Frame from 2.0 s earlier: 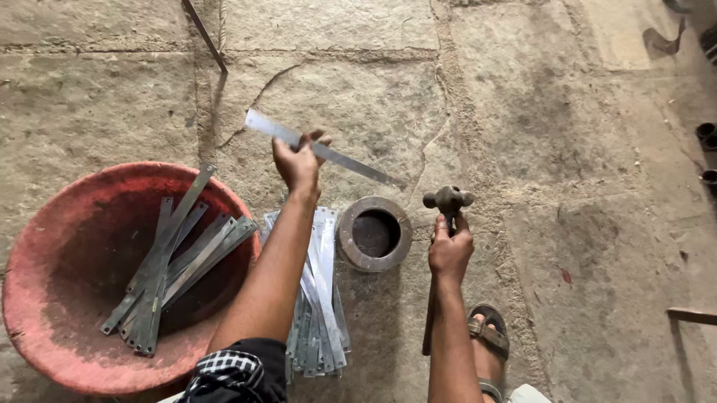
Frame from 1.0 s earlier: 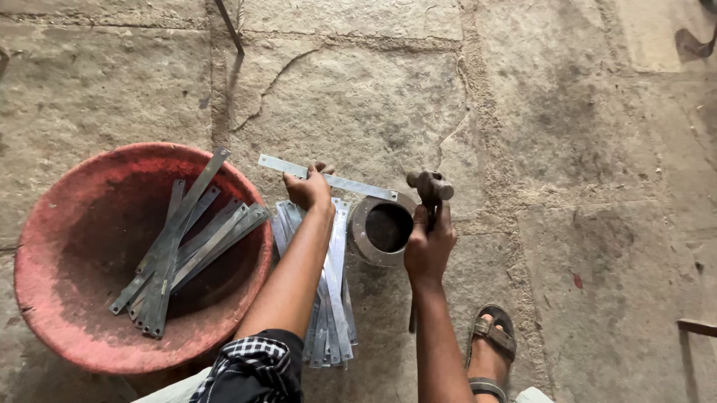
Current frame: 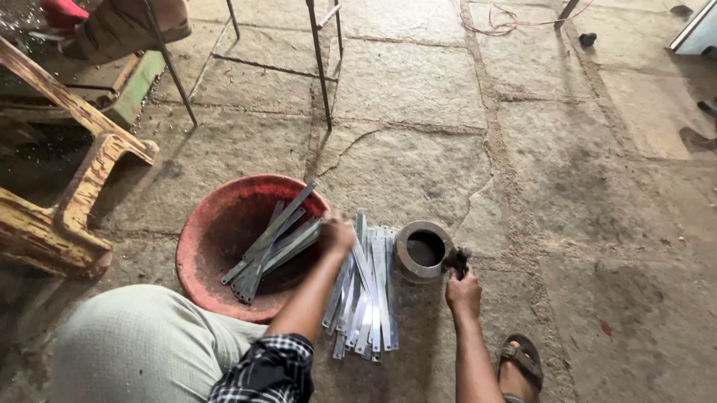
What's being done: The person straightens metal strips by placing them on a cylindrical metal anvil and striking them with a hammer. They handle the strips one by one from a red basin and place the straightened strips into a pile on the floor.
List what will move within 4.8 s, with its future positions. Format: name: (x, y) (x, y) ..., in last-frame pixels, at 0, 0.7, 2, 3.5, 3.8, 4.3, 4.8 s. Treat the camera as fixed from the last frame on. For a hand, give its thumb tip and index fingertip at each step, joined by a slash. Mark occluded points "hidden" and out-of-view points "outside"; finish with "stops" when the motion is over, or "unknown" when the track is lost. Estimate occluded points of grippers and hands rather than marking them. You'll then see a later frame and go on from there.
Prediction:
ball-peen hammer: (459, 272) (457, 271) (451, 222) (441, 222) (440, 234) (451, 253) (442, 271)
flat metal strip: (280, 221) (291, 195) (377, 215) (375, 203) (376, 205) (388, 250) hidden
left hand: (348, 224)/(343, 221) (288, 206)/(287, 194) (380, 221)/(380, 215) (386, 204)/(376, 202) (387, 205)/(378, 205) (400, 255)/(386, 251) (287, 241)/(283, 239)
right hand: (452, 268)/(461, 266) (452, 264)/(461, 266) (443, 218)/(442, 214) (440, 220)/(440, 216) (437, 230)/(440, 232) (446, 251)/(454, 249) (436, 271)/(444, 264)

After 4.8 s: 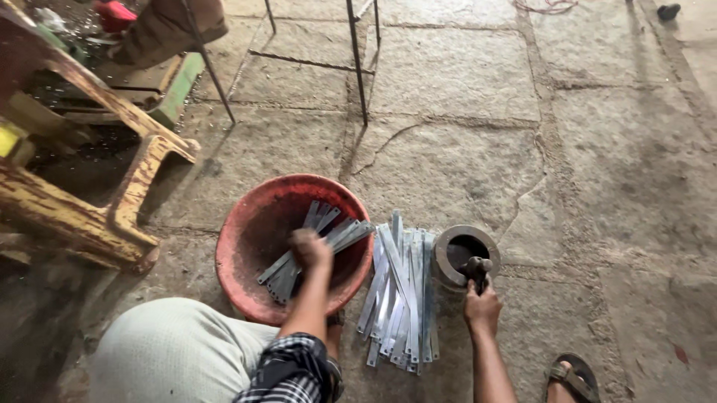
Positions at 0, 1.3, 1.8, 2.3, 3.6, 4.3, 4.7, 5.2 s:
ball-peen hammer: (478, 281) (509, 230) (485, 234) (520, 255) (495, 249) (507, 282) stops
flat metal strip: (308, 255) (413, 215) (413, 213) (423, 177) (408, 203) (414, 294) stops
left hand: (318, 240)/(315, 238) (427, 225)/(415, 222) (426, 223)/(415, 221) (431, 185)/(422, 180) (416, 205)/(403, 202) (379, 234)/(374, 232) (323, 245)/(323, 242) (328, 241)/(319, 236)
right hand: (472, 280)/(482, 273) (502, 227)/(508, 216) (483, 234)/(487, 225) (516, 243)/(525, 237) (488, 245)/(493, 243) (500, 279)/(509, 275) (500, 278)/(508, 275) (499, 281)/(509, 282)

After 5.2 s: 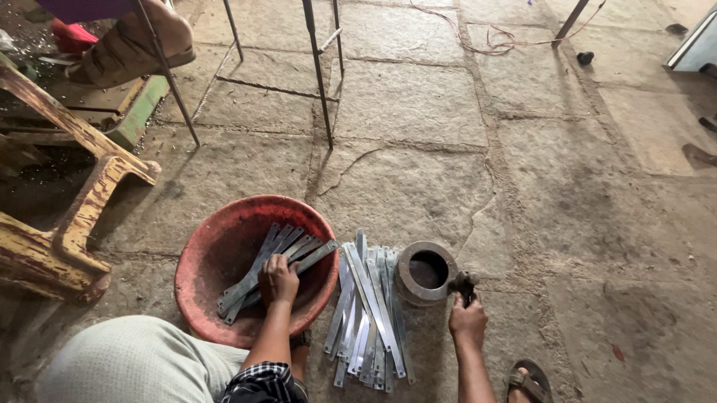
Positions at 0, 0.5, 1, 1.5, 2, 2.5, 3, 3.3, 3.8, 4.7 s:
ball-peen hammer: (465, 297) (467, 295) (466, 297) (463, 294) (464, 285) (464, 285) (464, 284) (463, 282) (470, 236) (473, 262)
bunch of metal strips: (276, 275) (277, 271) (286, 279) (383, 244) (385, 255) (333, 235) (294, 276) stops
flat metal strip: hidden hidden hidden hidden hidden hidden (302, 241) (389, 269) (381, 266) (398, 225)
left hand: (296, 265)/(286, 260) (286, 269)/(270, 257) (293, 280)/(291, 263) (398, 251)/(398, 241) (396, 258)/(388, 255) (340, 230)/(341, 232) (319, 236)/(313, 234) (406, 257)/(402, 258) (399, 253)/(392, 256) (397, 215)/(397, 214)
right hand: (459, 293)/(468, 293) (461, 293)/(469, 291) (461, 294)/(471, 294) (458, 291)/(465, 290) (459, 282)/(464, 281) (459, 284)/(464, 282) (459, 282)/(466, 278) (457, 278)/(463, 277) (463, 233)/(466, 226) (469, 254)/(470, 251)

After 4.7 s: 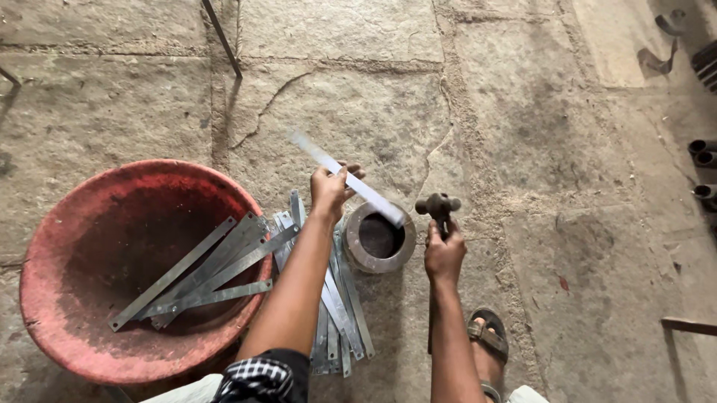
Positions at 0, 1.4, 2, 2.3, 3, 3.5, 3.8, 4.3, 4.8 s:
ball-peen hammer: (439, 229) (431, 252) (428, 256) (430, 261) (428, 258) (437, 208) (415, 218) (437, 232) (430, 210)
flat metal strip: (346, 178) (350, 240) (354, 291) stops
flat metal strip: (174, 273) (174, 273) (174, 273) (154, 271) (331, 203) (328, 203) (329, 205) (335, 164) (324, 183)
left hand: (344, 170)/(345, 168) (354, 228)/(346, 226) (232, 246)/(223, 244) (165, 260)/(152, 255) (354, 196)/(339, 191) (349, 205)/(340, 200) (349, 204)/(341, 200) (340, 165)/(334, 163) (329, 181)/(318, 179)
right hand: (434, 221)/(435, 216) (422, 250)/(430, 245) (421, 256)/(429, 250) (424, 259)/(432, 254) (421, 255)/(431, 248) (429, 208)/(432, 195) (411, 213)/(415, 206) (431, 224)/(431, 224) (422, 209)/(423, 200)

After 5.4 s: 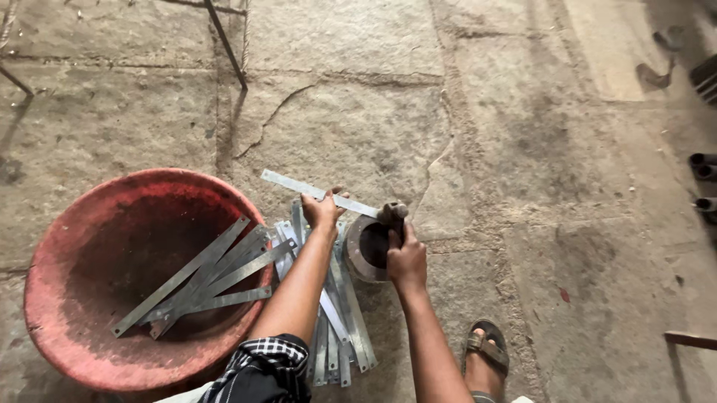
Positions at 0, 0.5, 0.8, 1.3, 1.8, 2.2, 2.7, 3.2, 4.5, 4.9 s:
ball-peen hammer: (398, 229) (436, 259) (435, 267) (434, 271) (434, 272) (437, 271) (433, 270) (433, 234) (441, 236) (435, 222)
flat metal strip: (323, 195) (346, 237) (330, 290) hidden hidden hidden hidden hidden hidden hidden
flat metal strip: hidden hidden hidden (237, 275) (236, 274) (235, 279) (312, 210) (330, 211) (329, 177) (326, 196)
left hand: (330, 191)/(319, 189) (355, 233)/(340, 227) (345, 284)/(333, 274) (222, 278)/(211, 273) (213, 278)/(210, 280) (251, 283)/(241, 271) (325, 206)/(332, 211) (339, 216)/(344, 206) (335, 175)/(328, 173) (329, 190)/(317, 197)
right hand: (395, 229)/(401, 223) (428, 259)/(437, 256) (426, 268)/(436, 261) (428, 270)/(435, 266) (429, 270)/(437, 268) (431, 271)/(439, 267) (427, 268)/(434, 266) (426, 232)/(430, 222) (435, 228)/(434, 224) (426, 222)/(428, 213)

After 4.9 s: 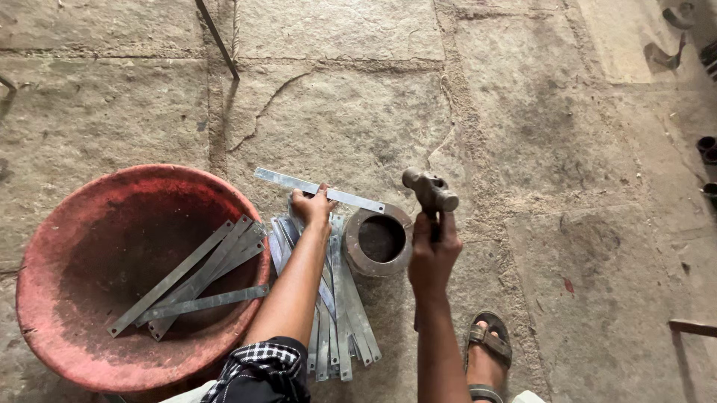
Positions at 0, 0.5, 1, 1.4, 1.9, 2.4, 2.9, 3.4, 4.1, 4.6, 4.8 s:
ball-peen hammer: (431, 218) (402, 217) (427, 249) (432, 265) (422, 291) (426, 291) (449, 241) (408, 211) (443, 239) (436, 216) (405, 217)
flat metal strip: (320, 191) (324, 191) (315, 209) (322, 280) hidden hidden hidden hidden hidden hidden hidden
flat metal strip: (203, 303) (203, 303) (203, 303) (203, 303) (214, 309) (333, 223) (317, 205) (317, 204) (331, 155) (326, 193) (324, 191)
left hand: (324, 185)/(311, 192) (329, 184)/(320, 190) (324, 205)/(311, 204) (335, 283)/(323, 271) (249, 300)/(239, 291) (374, 227)/(375, 207) (355, 212)/(354, 205) (353, 205)/(355, 203) (316, 135)/(311, 127) (303, 178)/(291, 178) (301, 177)/(287, 175)
right hand: (422, 219)/(424, 210) (394, 219)/(403, 205) (419, 246)/(426, 248) (425, 265)/(433, 265) (414, 295)/(421, 292) (421, 290)/(427, 293) (441, 241)/(442, 232) (403, 210)/(406, 203) (437, 229)/(439, 223) (428, 217)/(430, 204) (403, 218)/(410, 204)

